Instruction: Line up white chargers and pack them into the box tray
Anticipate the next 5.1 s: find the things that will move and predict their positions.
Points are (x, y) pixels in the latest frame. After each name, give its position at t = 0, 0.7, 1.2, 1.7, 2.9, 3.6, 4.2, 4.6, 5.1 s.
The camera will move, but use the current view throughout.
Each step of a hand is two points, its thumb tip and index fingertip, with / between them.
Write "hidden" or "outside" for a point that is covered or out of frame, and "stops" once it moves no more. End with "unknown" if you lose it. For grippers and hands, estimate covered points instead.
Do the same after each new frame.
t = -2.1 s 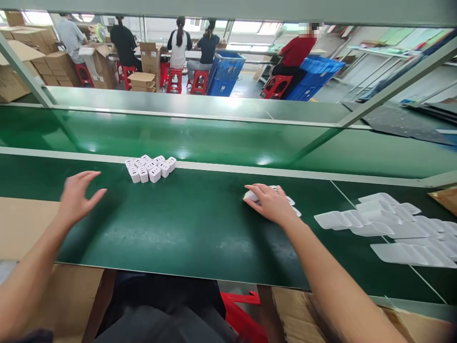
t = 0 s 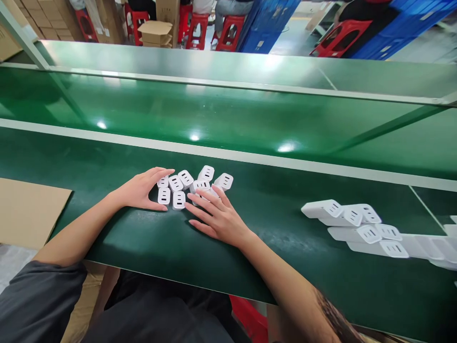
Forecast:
white charger: (176, 183) (187, 193) stops
white charger: (164, 182) (171, 203) (164, 208) (164, 211) (177, 212) (171, 219) (168, 208) (171, 217) (161, 217)
white charger: (164, 195) (177, 216) (179, 217) (175, 219) (174, 228) (166, 233) (171, 220) (185, 233) (173, 225)
white charger: (179, 199) (187, 205) (192, 210) (191, 210) (192, 213) (192, 214) (191, 216) hidden hidden
left hand: (167, 208)/(174, 171) (170, 232)/(179, 199) (174, 228)/(173, 198) (168, 226)/(170, 206) (187, 212)/(187, 214) (151, 247)/(173, 211) (167, 206)/(179, 197) (175, 205)/(188, 205) (169, 206)/(168, 208)
right hand: (192, 219)/(186, 205) (187, 231)/(179, 219) (189, 226)/(181, 222) (188, 234)/(181, 224) (188, 226)/(185, 226) (169, 227)/(168, 221) (186, 232)/(186, 210) (174, 228)/(174, 215) (165, 228)/(168, 213)

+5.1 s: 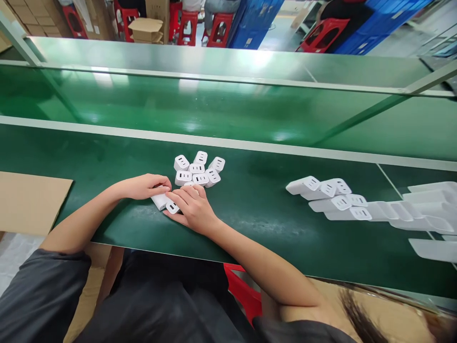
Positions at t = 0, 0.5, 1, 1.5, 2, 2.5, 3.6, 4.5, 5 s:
white charger: (201, 178) (201, 178) (201, 178) (201, 178) (201, 178) (201, 178) (198, 179) (181, 194) (171, 188)
white charger: (160, 200) (169, 195) (165, 189) (162, 191) (165, 192) (164, 185) (170, 198) hidden hidden
white charger: (172, 206) (181, 203) (185, 201) (167, 209) (170, 201) (166, 196) (160, 208) hidden hidden
white charger: hidden hidden hidden (191, 189) (191, 191) (187, 200) (183, 195) (168, 192) (162, 191)
left hand: (167, 188)/(166, 192) (177, 183)/(175, 189) (165, 201)/(171, 185) (157, 208)/(175, 183) (177, 219)/(181, 181) (163, 200)/(182, 174) (164, 223)/(187, 190) (176, 208)/(177, 190) (178, 196)/(175, 182)
right hand: (165, 208)/(166, 195) (171, 202)/(172, 189) (174, 205)/(178, 189) (165, 221)/(163, 202) (196, 194)/(187, 184) (192, 208)/(187, 196) (195, 187)/(193, 177) (180, 210)/(181, 198) (199, 188)/(186, 183)

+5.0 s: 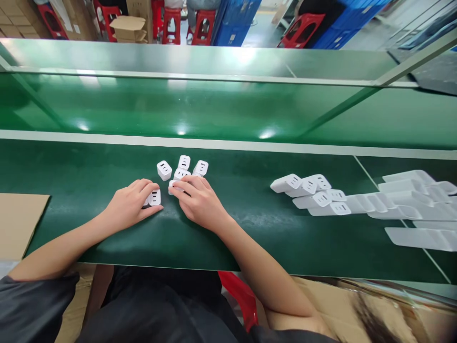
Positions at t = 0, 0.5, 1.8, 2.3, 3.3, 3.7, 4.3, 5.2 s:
white charger: (181, 174) (181, 176) (194, 194) (179, 196) (178, 201) (177, 202) (172, 206) (175, 202)
white charger: (174, 187) (169, 194) (169, 194) (169, 194) (168, 200) (167, 200) (162, 204) (162, 203)
white charger: (154, 197) (157, 196) (167, 198) (155, 200) (155, 200) (155, 200) (150, 202) (149, 201)
white charger: hidden hidden hidden (133, 206) (129, 204) (129, 204) (125, 209) (124, 206)
white charger: (146, 200) hidden (155, 200) (143, 202) (143, 203) (143, 203) (138, 205) (137, 204)
left hand: (161, 205)/(158, 190) (160, 210)/(159, 185) (163, 207)/(163, 190) (152, 220)/(156, 182) (113, 217)/(117, 186) (122, 222)/(119, 183) (143, 216)/(140, 195) (187, 173)/(177, 155)
right hand: (181, 195)/(169, 191) (184, 184)/(177, 174) (195, 200)/(181, 186) (180, 208)/(176, 184) (166, 209)/(161, 193) (166, 209)/(161, 193) (159, 215)/(155, 198) (197, 168)/(196, 155)

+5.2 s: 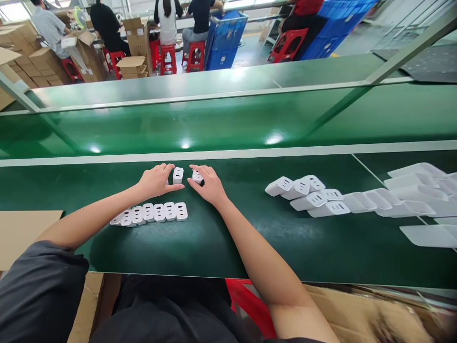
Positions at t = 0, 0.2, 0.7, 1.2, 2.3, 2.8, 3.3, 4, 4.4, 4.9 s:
white charger: (166, 182) (167, 182) (168, 184) (189, 184) (192, 211) (192, 211) (192, 211) (194, 210) (237, 182) (237, 185)
white charger: (178, 175) (180, 181) (181, 184) (200, 186) (204, 211) (204, 211) (204, 211) (205, 213) (247, 187) (248, 190)
white charger: (197, 176) (197, 177) (193, 185) (210, 186) (214, 216) stops
left hand: (181, 184)/(173, 168) (180, 187)/(185, 175) (171, 193)/(177, 172) (191, 195)/(197, 172) (194, 262)/(207, 248) (192, 283)/(207, 268) (188, 283)/(206, 271) (189, 280)/(207, 268) stops
right hand: (191, 179)/(189, 167) (192, 182)/(188, 168) (186, 194)/(180, 176) (201, 196)/(196, 182) (214, 177)/(205, 178) (225, 168)/(212, 173) (211, 181)/(205, 180) (194, 217)/(186, 202) (230, 184)/(236, 174) (191, 224)/(180, 195)

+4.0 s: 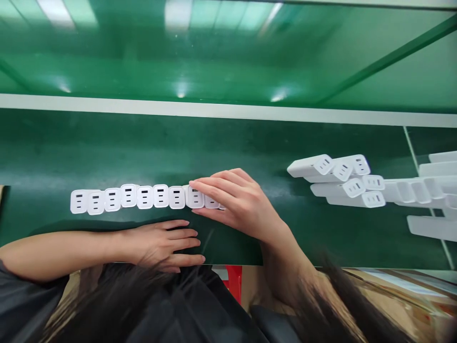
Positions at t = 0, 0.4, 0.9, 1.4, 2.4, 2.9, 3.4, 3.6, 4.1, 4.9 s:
white charger: (195, 196) (257, 153) (254, 157) stops
white charger: (211, 200) (270, 162) (268, 166) stops
white charger: (223, 206) (223, 206) (223, 206) (223, 206) (223, 206) (216, 203) (209, 199) (209, 198) (205, 207) (207, 211)
white charger: (161, 196) (161, 196) (161, 196) (156, 199) (188, 187) (192, 190) (195, 193) (196, 192) (192, 202) (190, 209)
white charger: (145, 197) (145, 197) (145, 197) (141, 197) (156, 187) (167, 186) (178, 186) (178, 184) (176, 202) (173, 207)
white charger: (129, 195) (129, 195) (129, 195) (129, 195) (129, 195) (129, 195) (129, 195) (129, 195) (160, 200) (156, 205)
white charger: (96, 202) (96, 202) (96, 202) (96, 202) (96, 202) (96, 202) (123, 200) (133, 199) (132, 202) (126, 203)
white charger: (112, 199) (112, 199) (112, 199) (112, 199) (112, 199) (112, 199) (147, 200) (149, 196) (144, 200) (142, 200)
left hand: (181, 271)/(202, 258) (182, 271)/(199, 258) (180, 270)/(200, 260) (180, 269)/(200, 257) (179, 265)/(199, 259) (179, 270)/(198, 259) (156, 222)/(154, 190) (145, 221)/(144, 180) (152, 212)/(155, 186) (135, 224)/(144, 182)
right hand: (195, 208)/(186, 188) (250, 158)/(261, 141) (189, 212)/(177, 176) (141, 205)/(125, 177) (105, 220)/(69, 201) (141, 224)/(105, 191) (187, 223)/(173, 179) (188, 214)/(175, 176) (184, 223)/(171, 196) (185, 229)/(171, 189)

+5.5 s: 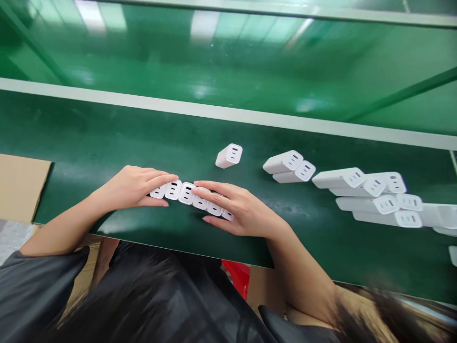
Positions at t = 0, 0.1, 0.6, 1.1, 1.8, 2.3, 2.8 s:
white charger: (227, 212) (232, 211) (246, 206) (247, 209) (243, 212) (245, 210) (247, 208)
white charger: (214, 207) (219, 206) (232, 205) (232, 205) (228, 206) (230, 206) (233, 205)
white charger: (201, 199) (204, 201) (216, 204) (216, 202) (213, 204) (215, 207) (220, 209)
white charger: (187, 193) (190, 194) (201, 202) (202, 203) (197, 203) (197, 203) (206, 210)
white charger: (157, 191) (161, 194) (172, 207) (172, 205) (171, 203) (176, 202) (193, 211)
white charger: hidden hidden hidden hidden (161, 205) (163, 203) (178, 213)
white charger: (173, 190) (175, 192) (187, 203) (187, 203) (226, 157) stops
left hand: (169, 204)/(175, 178) (173, 204)/(177, 183) (185, 212)/(186, 195) (186, 228)/(186, 190) (176, 225)/(179, 189) (167, 214)/(176, 190) (191, 230)/(195, 201)
right hand: (207, 215)/(192, 192) (210, 212)/(194, 194) (223, 216)/(204, 200) (218, 223)/(203, 182) (208, 164)/(202, 132) (199, 211)/(190, 187) (216, 215)/(205, 183)

